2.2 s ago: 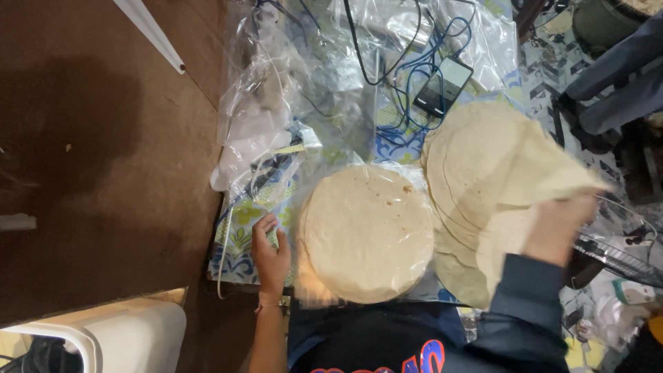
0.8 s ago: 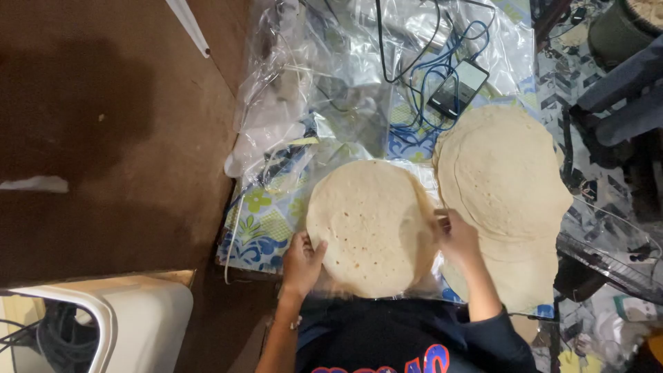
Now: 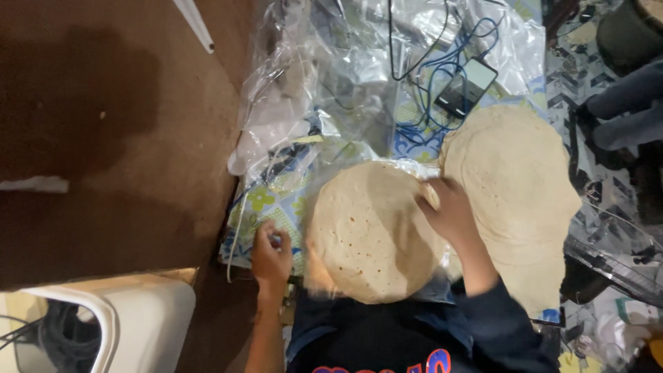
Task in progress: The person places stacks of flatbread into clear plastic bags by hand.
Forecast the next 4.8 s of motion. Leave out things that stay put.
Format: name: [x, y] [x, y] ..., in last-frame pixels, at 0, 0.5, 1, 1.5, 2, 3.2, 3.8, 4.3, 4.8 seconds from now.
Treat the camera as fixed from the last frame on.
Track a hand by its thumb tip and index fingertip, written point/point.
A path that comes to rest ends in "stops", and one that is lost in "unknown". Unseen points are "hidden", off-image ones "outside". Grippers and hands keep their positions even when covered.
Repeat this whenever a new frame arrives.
clear plastic sheet: [352, 104] [350, 105] [384, 205] [381, 218] [379, 236] [379, 226] stops
left hand: [293, 233]/[278, 225] [275, 225]/[275, 224] [297, 218]/[292, 207] [335, 215]/[316, 198] [324, 233]/[317, 226] [320, 269]/[304, 244] [375, 239]/[363, 214] [291, 231]/[284, 223] [282, 227]/[282, 224]
right hand: [417, 197]/[422, 183] [376, 127]/[373, 119] [413, 262]/[393, 253] [414, 288]/[393, 274] [441, 253]/[441, 241] [440, 271]/[448, 250] [422, 230]/[426, 213] [458, 192]/[473, 181] [502, 180]/[504, 184]

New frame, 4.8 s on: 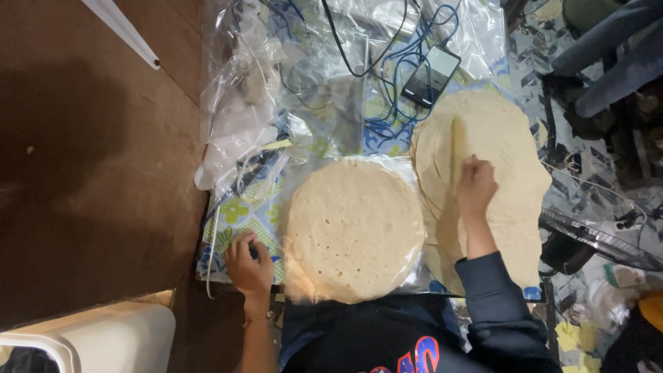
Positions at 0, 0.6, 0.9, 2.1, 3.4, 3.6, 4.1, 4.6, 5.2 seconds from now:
round flatbread with several brown spots: [482, 155] [443, 244] [406, 327] [348, 227] stops
clear plastic sheet: hidden hidden hidden [317, 110] [320, 109] [316, 106] [319, 119] [355, 177] [352, 190]
left hand: [256, 238]/[255, 235] [273, 243]/[260, 226] [355, 350]/[365, 295] [300, 251]/[285, 234] [306, 154]/[298, 138] [292, 137]/[294, 131] [315, 139]/[303, 128] [358, 209]/[356, 211] [373, 227]/[372, 215]

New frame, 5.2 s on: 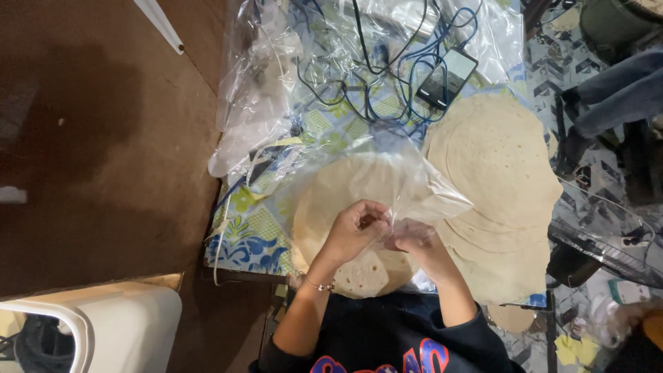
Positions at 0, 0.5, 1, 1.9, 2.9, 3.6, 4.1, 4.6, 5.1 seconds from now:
clear plastic sheet: [368, 186] [360, 191] [172, 306] [315, 251] [356, 209] [360, 218] [364, 220] [366, 221] [373, 215]
clear plastic sheet: hidden hidden [382, 128] [346, 81] stops
left hand: [386, 225]/[385, 212] [376, 221]/[371, 217] [128, 307]/[146, 285] [320, 254]/[304, 222] [304, 218]/[301, 217] [308, 234]/[304, 231] [309, 267]/[296, 246] [342, 228]/[336, 209] [298, 209]/[290, 192]
right hand: [399, 239]/[396, 238] [405, 220]/[401, 213] [425, 132]/[417, 128] [399, 155]/[362, 160] [422, 178]/[428, 160] [428, 235]/[425, 235] [422, 259]/[427, 252] [397, 216]/[407, 196] [391, 189]/[401, 171]

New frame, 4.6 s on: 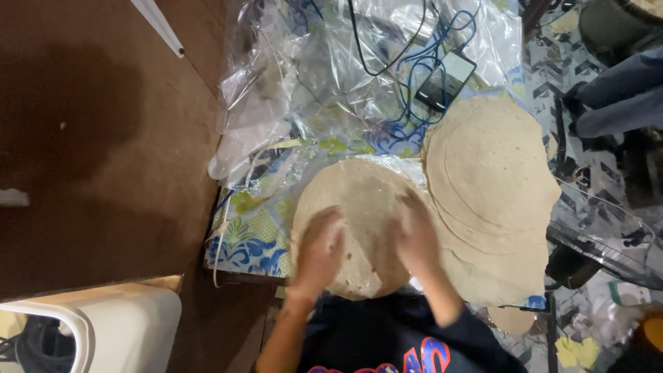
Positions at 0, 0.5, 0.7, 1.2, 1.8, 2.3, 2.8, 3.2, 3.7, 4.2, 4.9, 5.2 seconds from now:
round flatbread with one brown spot: [497, 163] [497, 163] [497, 163] [516, 168] [618, 304] [401, 250] [365, 227] [365, 217] [366, 228] stops
clear plastic sheet: [345, 85] [345, 85] [345, 85] [345, 85] [345, 85] [345, 85] [345, 85] [345, 85] [345, 85] [345, 85] [342, 85] [396, 154]
left hand: [340, 231]/[335, 212] [298, 212]/[290, 195] [274, 213]/[276, 203] [271, 212]/[273, 204] [305, 232]/[296, 215] [341, 262]/[336, 249] [315, 232]/[311, 214] [317, 239]/[308, 222] [313, 252]/[311, 233] [302, 252]/[285, 228] [266, 233]/[266, 232] [277, 232]/[271, 224]
right hand: [396, 219]/[406, 199] [389, 192]/[400, 174] [441, 172]/[462, 155] [527, 172]/[528, 169] [637, 254]/[632, 249] [455, 176]/[449, 177] [414, 189]/[417, 182] [416, 208]/[428, 195] [423, 225]/[430, 219] [425, 215]/[434, 204] [393, 105]/[395, 95] [453, 191]/[452, 177]

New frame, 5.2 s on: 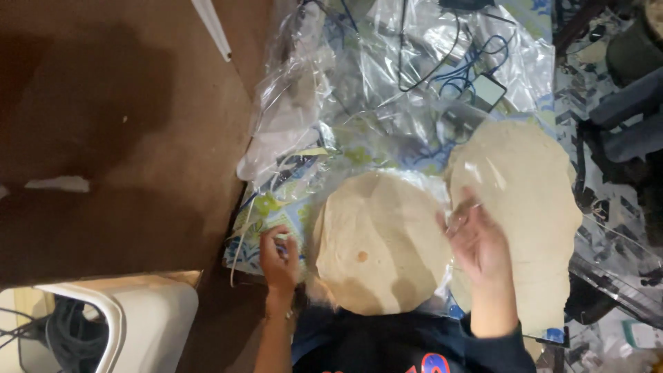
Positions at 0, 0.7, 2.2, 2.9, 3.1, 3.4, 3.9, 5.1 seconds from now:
pale round flatbread: [519, 186] [519, 186] [519, 186] [519, 186] [519, 186] [519, 186] [524, 202] [393, 248]
clear plastic sheet: [425, 171] [406, 230] [386, 242] [386, 242] [386, 242] [386, 242] [386, 242] hidden
left hand: [296, 237]/[290, 228] [338, 229]/[319, 196] [319, 278]/[289, 245] [299, 210]/[305, 201] [291, 210]/[298, 206] [295, 210]/[300, 205] [295, 209]/[300, 205] [335, 246]/[328, 235]
right hand: [479, 213]/[478, 199] [519, 252]/[501, 248] [456, 286]/[462, 280] [442, 192]/[455, 177] [454, 189]/[462, 183] [457, 187]/[468, 181] [500, 192]/[500, 191] [444, 222]/[447, 217]

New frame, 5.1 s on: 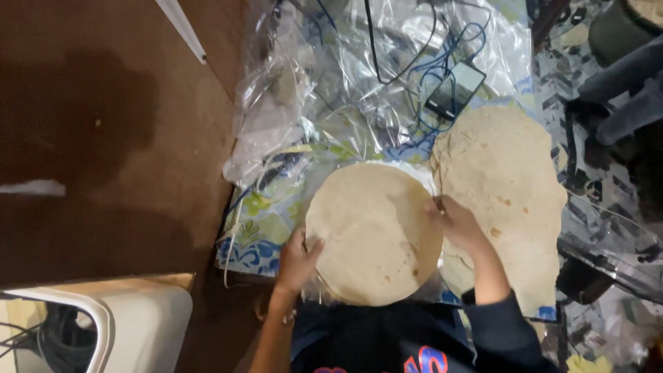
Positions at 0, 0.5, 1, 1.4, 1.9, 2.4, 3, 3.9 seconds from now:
clear plastic sheet: hidden hidden hidden [356, 100] [354, 100] [364, 207] [366, 221] [311, 217]
clear plastic sheet: hidden hidden hidden hidden hidden hidden [418, 246] [340, 90]
left hand: [322, 240]/[316, 229] [329, 269]/[316, 245] [330, 277]/[298, 248] [282, 224]/[266, 210] [280, 222]/[270, 212] [367, 257]/[361, 238] [361, 261]/[344, 269] [313, 254]/[298, 230]
right hand: [427, 208]/[431, 202] [422, 246]/[437, 227] [422, 256]/[444, 231] [392, 175]/[390, 157] [401, 130]/[402, 119] [403, 221]/[404, 226] [452, 232]/[448, 231] [342, 109]/[341, 105]

